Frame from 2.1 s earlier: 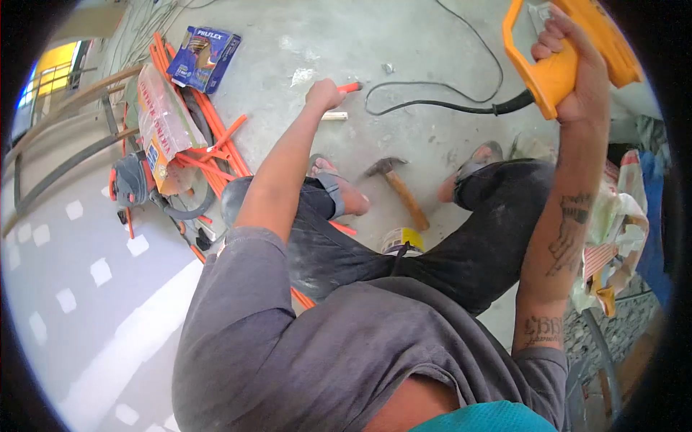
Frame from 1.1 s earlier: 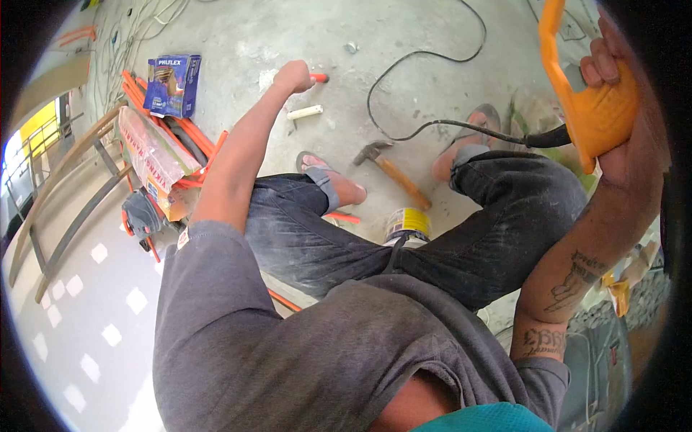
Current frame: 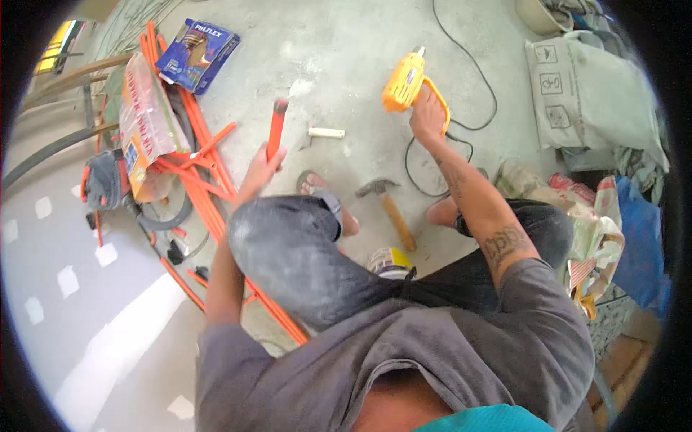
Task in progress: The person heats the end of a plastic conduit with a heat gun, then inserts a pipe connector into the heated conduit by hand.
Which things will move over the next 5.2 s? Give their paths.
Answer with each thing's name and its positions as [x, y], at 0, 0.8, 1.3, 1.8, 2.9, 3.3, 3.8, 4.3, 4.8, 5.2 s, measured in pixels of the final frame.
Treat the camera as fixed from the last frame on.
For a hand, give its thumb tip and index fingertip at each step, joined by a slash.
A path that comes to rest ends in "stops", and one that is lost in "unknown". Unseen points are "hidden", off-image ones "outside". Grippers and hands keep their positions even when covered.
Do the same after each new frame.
yellow heat gun: [409, 84] [399, 44] [396, 53] [406, 83] stops
short orange conduit: [276, 132] [278, 143] [267, 160] [268, 148] [307, 132] [322, 150] [341, 153] [376, 198] [398, 193] [411, 259]
white pipe connector with metal pin: [327, 133] [327, 133] [327, 133] [327, 133] hidden [656, 195] [575, 96] [604, 148] [647, 173] [640, 195]
left hand: [285, 148]/[280, 150] [289, 154]/[295, 157] [278, 169]/[282, 169] [271, 155]/[279, 156] [304, 179]/[287, 133] [303, 206]/[292, 156] [329, 201]/[303, 163] [364, 269]/[333, 219] [341, 254]/[269, 208] [358, 368]/[307, 254]
right hand: [419, 104]/[422, 92] [404, 61]/[397, 58] [395, 82]/[399, 63] [386, 109]/[392, 92] unknown

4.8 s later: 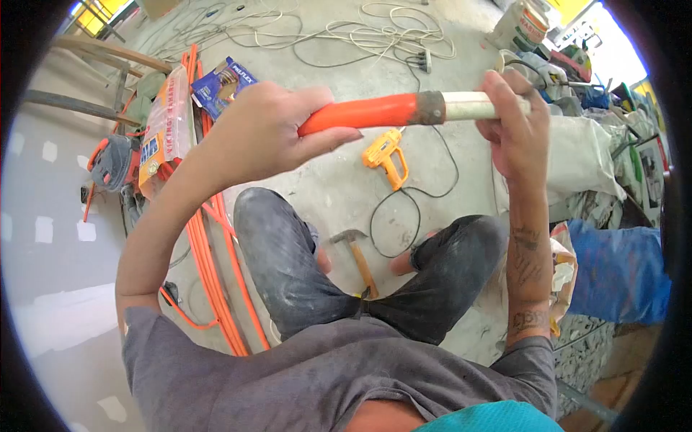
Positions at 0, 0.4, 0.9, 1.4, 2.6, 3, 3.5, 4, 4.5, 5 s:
short orange conduit: [365, 113] [368, 122] [370, 112] [365, 130] stops
white pipe connector with metal pin: [479, 106] [488, 121] [476, 108] [444, 113] [438, 116] [430, 119] stops
left hand: [344, 135]/[321, 117] [349, 154]/[326, 146] [354, 140]/[329, 125] [359, 156]/[336, 159] [354, 141]/[326, 145] [353, 141]/[324, 142] [348, 144]/[325, 140] [349, 145]/[324, 143] [351, 143]/[325, 140] [354, 141]/[329, 137]
right hand: [491, 78]/[481, 92] [503, 91]/[494, 106] [486, 79]/[482, 96] [449, 90]/[448, 106] [446, 95]/[443, 108] [438, 101]/[437, 109] [438, 103]/[440, 111] stops

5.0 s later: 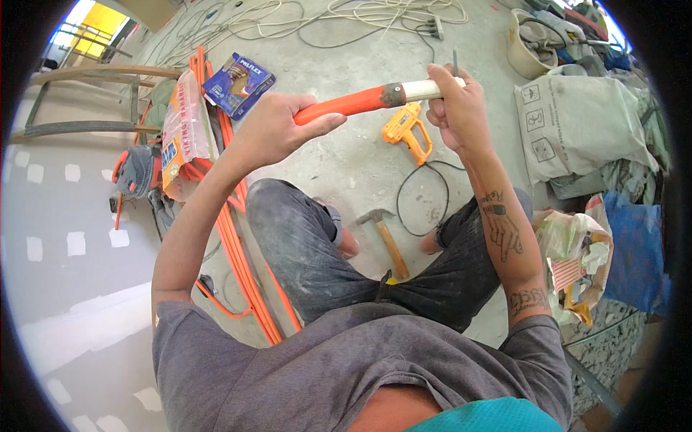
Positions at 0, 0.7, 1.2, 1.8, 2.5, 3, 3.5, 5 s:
short orange conduit: [348, 105] [356, 95] [369, 97] [354, 98] [353, 100] [354, 100] [355, 98] [375, 75]
white pipe connector with metal pin: [429, 89] [438, 74] [449, 75] [436, 88] [434, 91] [435, 93] [435, 92] [464, 72]
left hand: [340, 122]/[318, 121] [350, 113]/[320, 120] [350, 91]/[341, 131] [344, 112]/[327, 109] [340, 117]/[325, 109] [340, 117]/[328, 109] [344, 115]/[331, 107] [354, 91]/[348, 73]
right hand: [431, 68]/[438, 80] [453, 45]/[443, 62] [470, 45]/[460, 70] [436, 66]/[438, 84] [438, 74]/[436, 84] [438, 74]/[434, 83] [436, 74]/[433, 84] [478, 44]/[459, 69]

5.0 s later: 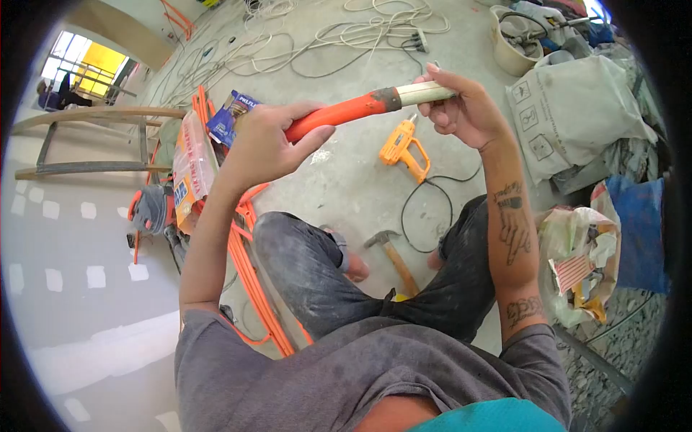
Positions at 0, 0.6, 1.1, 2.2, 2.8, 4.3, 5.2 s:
short orange conduit: [342, 112] [338, 119] [337, 120] [356, 95] hidden [399, 126] [399, 144]
white pipe connector with metal pin: [425, 93] [416, 105] [416, 106] [434, 67] hidden [469, 115] [452, 137]
left hand: [324, 132]/[319, 114] [324, 138]/[316, 119] [321, 140]/[314, 116] [345, 111]/[343, 112] unknown
right hand: [433, 62]/[421, 90] [412, 86]/[415, 98] [411, 90]/[410, 98] [457, 46]/[426, 74] [492, 226]/[519, 218] [490, 80]/[473, 101] [452, 121]/[456, 131]

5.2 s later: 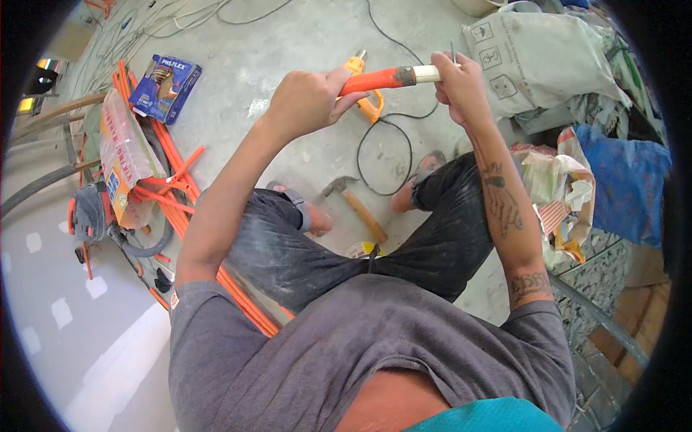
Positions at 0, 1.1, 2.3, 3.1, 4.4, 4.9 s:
short orange conduit: [370, 81] [369, 80] [350, 59] outside hidden hidden
white pipe connector with metal pin: [432, 73] [431, 72] [402, 8] [504, 31] hidden hidden
left hand: [360, 97]/[340, 87] [361, 97]/[339, 86] [346, 60]/[355, 82] [296, 19]/[320, 35] [454, 90]/[442, 81] [431, 120]/[427, 100]
right hand: [432, 56]/[436, 67] [430, 56]/[432, 66] [494, 16]/[454, 35] [519, 26]/[499, 30] unknown

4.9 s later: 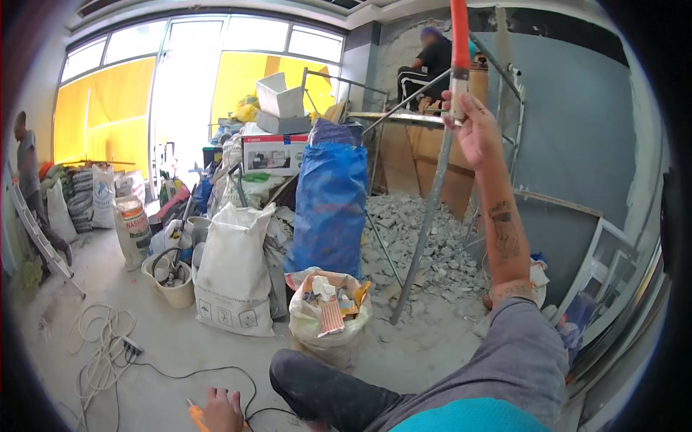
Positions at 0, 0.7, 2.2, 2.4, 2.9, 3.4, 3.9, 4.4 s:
short orange conduit: [461, 32] [439, 32] [261, 385] [262, 386] [261, 386] [182, 383] [141, 403] [145, 416]
white pipe connector with metal pin: [458, 102] [476, 85] [275, 343] [275, 346] [274, 346] [138, 356] [90, 371] [105, 382]
left hand: [240, 393]/[230, 388] [229, 406]/[219, 404] [266, 401]/[252, 396] [267, 402]/[253, 396] [268, 404]/[252, 398] [180, 376]/[188, 376] [150, 399]/[145, 401] [162, 413]/[158, 419]
right hand: [466, 93]/[451, 89] [478, 77]/[462, 76] [258, 341]/[269, 345] [258, 343]/[270, 347] [259, 345]/[266, 349] [235, 317]/[230, 309] [188, 395]/[192, 393] [171, 395]/[168, 389]

